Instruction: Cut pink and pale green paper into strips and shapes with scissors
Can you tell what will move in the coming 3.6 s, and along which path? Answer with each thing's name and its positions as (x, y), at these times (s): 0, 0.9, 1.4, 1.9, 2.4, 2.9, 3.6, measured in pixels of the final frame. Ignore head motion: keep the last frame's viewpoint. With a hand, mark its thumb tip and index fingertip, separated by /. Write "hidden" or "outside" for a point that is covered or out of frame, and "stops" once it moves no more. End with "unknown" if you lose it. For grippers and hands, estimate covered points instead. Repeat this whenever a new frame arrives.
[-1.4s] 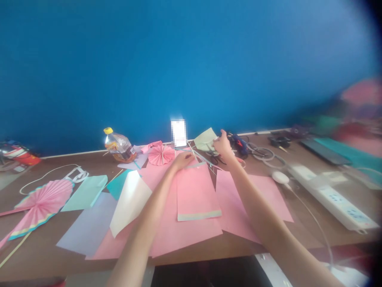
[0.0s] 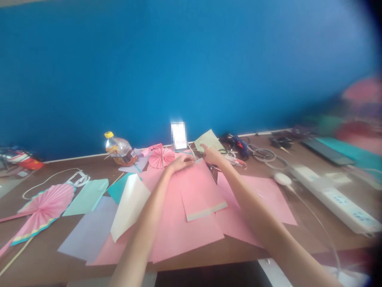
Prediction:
black-handled scissors: (210, 156) (212, 159) (212, 160) (214, 159) (216, 161) (215, 160) (223, 159)
small teal paper: (118, 188) (118, 188) (118, 188) (118, 188) (118, 188) (120, 182) (129, 167)
glossy cream paper: (130, 205) (130, 205) (134, 202) (139, 199) (162, 186) (155, 188) (155, 188)
left hand: (195, 162)/(194, 164) (188, 158)/(189, 157) unknown
right hand: (206, 156)/(201, 145) (210, 150)/(205, 145) (209, 151)/(204, 148) (211, 150)/(206, 146) (212, 154)/(208, 148) (212, 154)/(209, 149) (221, 156)/(217, 151)

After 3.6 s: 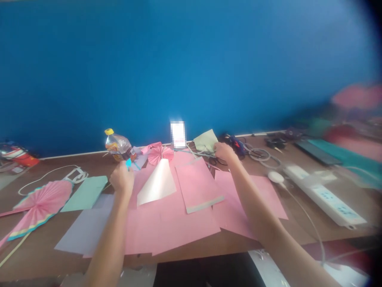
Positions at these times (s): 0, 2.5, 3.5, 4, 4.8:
black-handled scissors: (220, 159) (214, 128) (207, 130) (217, 144) (221, 145)
small teal paper: (129, 164) (194, 155) (194, 154) (180, 149) (157, 141)
pink sheet with pale green border: (198, 185) (198, 185) (198, 185) (198, 185) (191, 168)
left hand: (129, 168)/(127, 165) (184, 152)/(186, 152) (184, 152)/(185, 150) unknown
right hand: (218, 155)/(214, 151) (210, 134)/(215, 130) (208, 138)/(208, 136) (218, 136)/(219, 138) (215, 144)/(215, 141)

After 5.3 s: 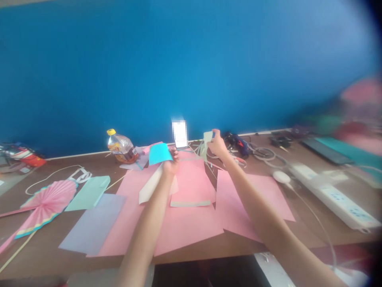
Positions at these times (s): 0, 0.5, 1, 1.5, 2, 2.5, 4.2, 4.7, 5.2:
pale green paper: (206, 143) (192, 129) (195, 142) (199, 139) (205, 135) (188, 151) (198, 147) stops
small teal paper: (160, 154) (160, 155) (155, 153) (152, 162) stops
left hand: (170, 151)/(171, 150) (167, 149)/(171, 150) (156, 148)/(160, 147) (175, 147)/(178, 153) (183, 147)/(190, 147) (185, 150)/(184, 145) (193, 156)/(189, 145) stops
right hand: (210, 144)/(211, 131) (201, 143)/(198, 142) (202, 150)/(199, 150) (204, 150)/(202, 149) (213, 130)/(212, 130) (194, 146)/(194, 146) (230, 140)/(227, 137) (222, 148)/(218, 144) (217, 146)/(216, 148)

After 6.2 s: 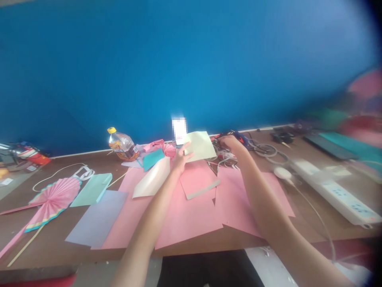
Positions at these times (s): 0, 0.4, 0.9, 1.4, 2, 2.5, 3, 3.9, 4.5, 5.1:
black-handled scissors: hidden hidden hidden hidden hidden hidden hidden (222, 136) (232, 136) (238, 126)
pale green paper: (199, 146) (199, 146) (196, 145) (189, 145) stops
left hand: (194, 154)/(190, 143) (194, 154)/(189, 143) (192, 152)/(186, 140) (185, 151)/(181, 141) stops

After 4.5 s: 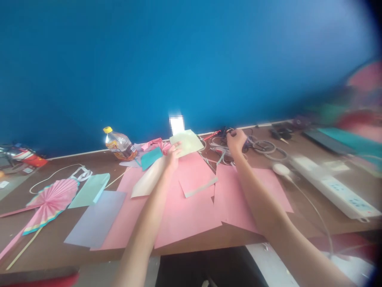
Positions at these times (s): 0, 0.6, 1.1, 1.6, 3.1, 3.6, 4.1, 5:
black-handled scissors: (230, 133) (236, 123) (197, 121) (180, 140) (187, 146) (191, 144) (202, 134) (214, 120)
pale green paper: (186, 143) (186, 143) (189, 142) hidden (192, 156) (190, 151) (187, 143) (186, 137)
left hand: (181, 150)/(181, 142) (181, 149)/(180, 142) (175, 143)/(182, 143) unknown
right hand: (231, 134)/(231, 135) (238, 127)/(235, 129) (210, 120)/(211, 125) (189, 139)/(193, 143) (195, 152)/(179, 145) (201, 147)/(188, 140) (203, 140)/(202, 137) unknown

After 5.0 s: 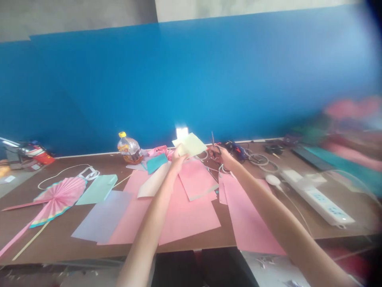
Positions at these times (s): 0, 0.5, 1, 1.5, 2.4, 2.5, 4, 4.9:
black-handled scissors: (216, 132) (224, 124) (238, 121) (215, 158) (213, 171) hidden (196, 157) (196, 159)
pale green paper: (190, 146) (204, 154) (232, 172) (189, 156) (189, 156) (190, 155) (175, 145) (176, 146)
left hand: (190, 154)/(183, 144) (205, 164)/(198, 153) (229, 181)/(220, 163) (189, 163)/(181, 151) (189, 164)/(181, 151) (189, 163)/(181, 151) (174, 151)/(168, 142) (175, 151)/(168, 142)

